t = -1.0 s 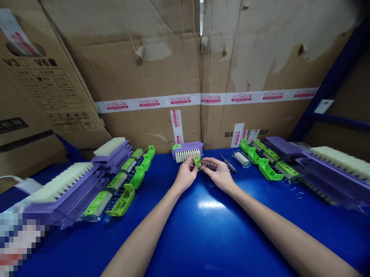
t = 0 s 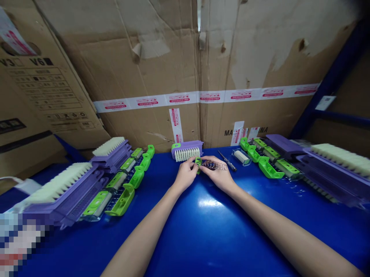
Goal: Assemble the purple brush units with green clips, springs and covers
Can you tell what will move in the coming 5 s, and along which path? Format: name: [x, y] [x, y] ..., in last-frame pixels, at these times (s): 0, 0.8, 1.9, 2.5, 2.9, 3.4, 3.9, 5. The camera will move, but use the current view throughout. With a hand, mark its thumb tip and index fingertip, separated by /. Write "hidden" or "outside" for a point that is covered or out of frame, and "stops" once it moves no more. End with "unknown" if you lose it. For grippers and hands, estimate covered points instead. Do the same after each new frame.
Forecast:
metal coil spring: [213, 165] [211, 168] [209, 169] [203, 169] [206, 169] [207, 167] [211, 166] [214, 164]
left hand: [199, 164]/[201, 158] [200, 169]/[202, 156] [201, 169]/[202, 157] [203, 169]/[205, 157] [201, 170]/[204, 157] [202, 173]/[204, 158] [202, 173]/[203, 158] [200, 168]/[201, 157]

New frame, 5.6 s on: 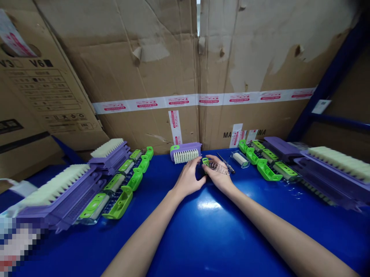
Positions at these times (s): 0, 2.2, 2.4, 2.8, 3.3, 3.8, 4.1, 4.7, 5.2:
purple brush with green end cap: [186, 152] [190, 157] [189, 157] [195, 158] [194, 156] [196, 156] [197, 155] [195, 157] [192, 156]
small green clip plate: [205, 162] hidden hidden [221, 161] [207, 152] [206, 156] [203, 158] [198, 165] [197, 162]
metal coil spring: [219, 168] hidden [215, 157] [213, 156] hidden hidden hidden hidden hidden
left hand: [204, 175]/[203, 157] [194, 166]/[182, 152] [195, 167]/[183, 153] [198, 169]/[190, 153] [193, 165]/[192, 152] [190, 164]/[193, 152] [188, 164]/[191, 153] [189, 168]/[191, 158] [186, 166]/[189, 157]

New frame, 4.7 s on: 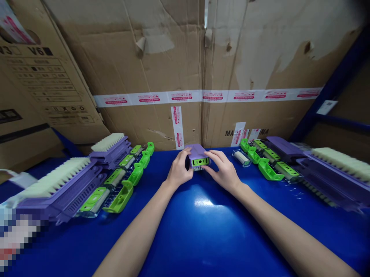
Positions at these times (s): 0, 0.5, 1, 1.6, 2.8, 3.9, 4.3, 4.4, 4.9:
purple brush with green end cap: [197, 154] [194, 153] [188, 151] [185, 151] [186, 152] [187, 151] [188, 151] stops
white soap block: [242, 158] [242, 158] [242, 158] hidden hidden [231, 158] [239, 154] [241, 154] [232, 152]
clear plastic cover: [243, 160] [243, 160] [243, 160] hidden hidden [227, 157] [239, 160] stops
left hand: [190, 165]/[193, 155] [187, 163]/[190, 154] [185, 162]/[187, 153] [193, 161]/[189, 152] [191, 159]/[174, 143] [187, 158]/[172, 145] [187, 158]/[173, 145] [186, 158]/[175, 146] [188, 160]/[179, 146]
right hand: [204, 166]/[203, 152] [212, 160]/[209, 150] [215, 158]/[213, 152] [230, 157]/[232, 151] [233, 158]/[235, 156] [227, 146]/[225, 149] [233, 152]/[242, 145] [234, 154]/[242, 150] [224, 148]/[227, 144]

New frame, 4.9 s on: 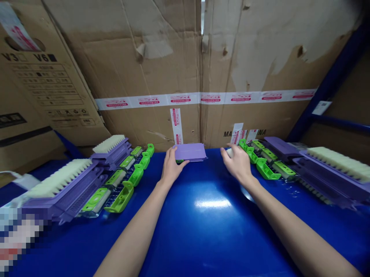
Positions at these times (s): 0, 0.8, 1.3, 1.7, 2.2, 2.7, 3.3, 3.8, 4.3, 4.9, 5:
purple brush with green end cap: [190, 152] [193, 157] [195, 158] [194, 157] [196, 156] [198, 157] [199, 158] [199, 156] [202, 157] stops
white soap block: [230, 152] [214, 161] [214, 159] [215, 156] [215, 154] [215, 159] [217, 158] [217, 159] hidden hidden hidden
left hand: [187, 160]/[178, 147] [190, 166]/[181, 147] [191, 167]/[184, 148] [192, 166]/[184, 146] [193, 166]/[184, 147] [192, 165]/[186, 147] [197, 166]/[185, 144] [192, 162]/[186, 144] [203, 168]/[188, 144] [200, 168]/[189, 147] [200, 169]/[189, 148]
right hand: [222, 149]/[225, 145] [213, 157]/[213, 151] [214, 154]/[216, 148] [213, 156]/[216, 146] [212, 156]/[215, 142] [217, 151]/[211, 150] [218, 151]/[216, 149] [217, 150]/[216, 150] [213, 153]/[214, 151] [214, 153]/[217, 151] [214, 153]/[218, 150]

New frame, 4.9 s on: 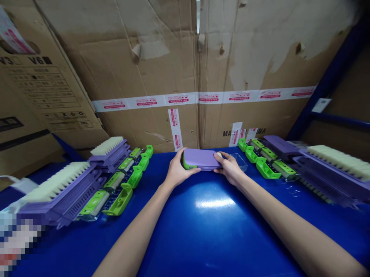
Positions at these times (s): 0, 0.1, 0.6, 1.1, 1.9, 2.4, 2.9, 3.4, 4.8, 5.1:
purple brush with green end cap: [201, 159] [201, 159] [200, 160] [199, 159] [198, 158] [195, 155] [192, 154] [190, 152] [195, 160] [195, 160]
white soap block: hidden hidden [217, 155] [215, 160] [213, 160] [210, 153] [206, 149] [203, 146] [211, 159] [211, 159]
clear plastic cover: [240, 162] [240, 162] [240, 162] [240, 162] [240, 162] [240, 162] [232, 155] [225, 150] [215, 161] [214, 161]
left hand: [199, 169]/[188, 148] [199, 169]/[188, 148] [198, 173]/[193, 151] [191, 166]/[194, 153] [190, 167]/[192, 154] [188, 165]/[188, 151] [185, 163]/[183, 148] [184, 161]/[181, 147] [187, 167]/[191, 153] [188, 168]/[191, 153]
right hand: [213, 153]/[216, 151] [213, 153]/[217, 151] [210, 156]/[216, 145] [216, 150]/[212, 151] [214, 152]/[214, 148] [216, 148]/[214, 147] [229, 155]/[233, 150] [224, 154]/[230, 136] [210, 158]/[219, 141] [208, 161]/[214, 144]

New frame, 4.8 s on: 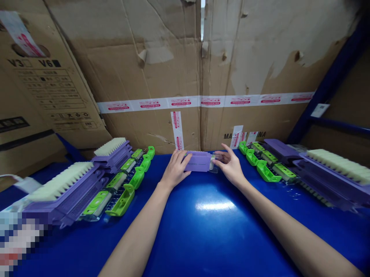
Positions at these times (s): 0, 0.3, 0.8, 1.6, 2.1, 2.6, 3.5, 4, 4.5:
white soap block: [212, 162] [213, 161] [216, 161] [217, 162] [217, 162] [216, 164] [202, 146] [196, 146] [196, 145]
clear plastic cover: [216, 163] [215, 163] [217, 163] [218, 163] [217, 163] [217, 164] [202, 145] [196, 145] [196, 144]
purple brush body: [282, 150] [282, 150] [282, 150] [282, 150] [282, 150] [282, 150] [282, 150] [277, 147] [273, 145]
left hand: [189, 169]/[193, 155] [189, 170]/[193, 155] [193, 173]/[195, 156] [194, 174]/[196, 157] [194, 174]/[197, 157] [195, 172]/[192, 152] [200, 172]/[192, 152] [204, 178]/[201, 158] [203, 174]/[198, 160]
right hand: [212, 160]/[220, 144] [210, 163]/[216, 146] [206, 164]/[213, 150] [205, 164]/[213, 152] [206, 164]/[212, 153] [213, 157]/[217, 149] [217, 155]/[218, 143] [254, 140]/[257, 136] [261, 138]/[271, 138]

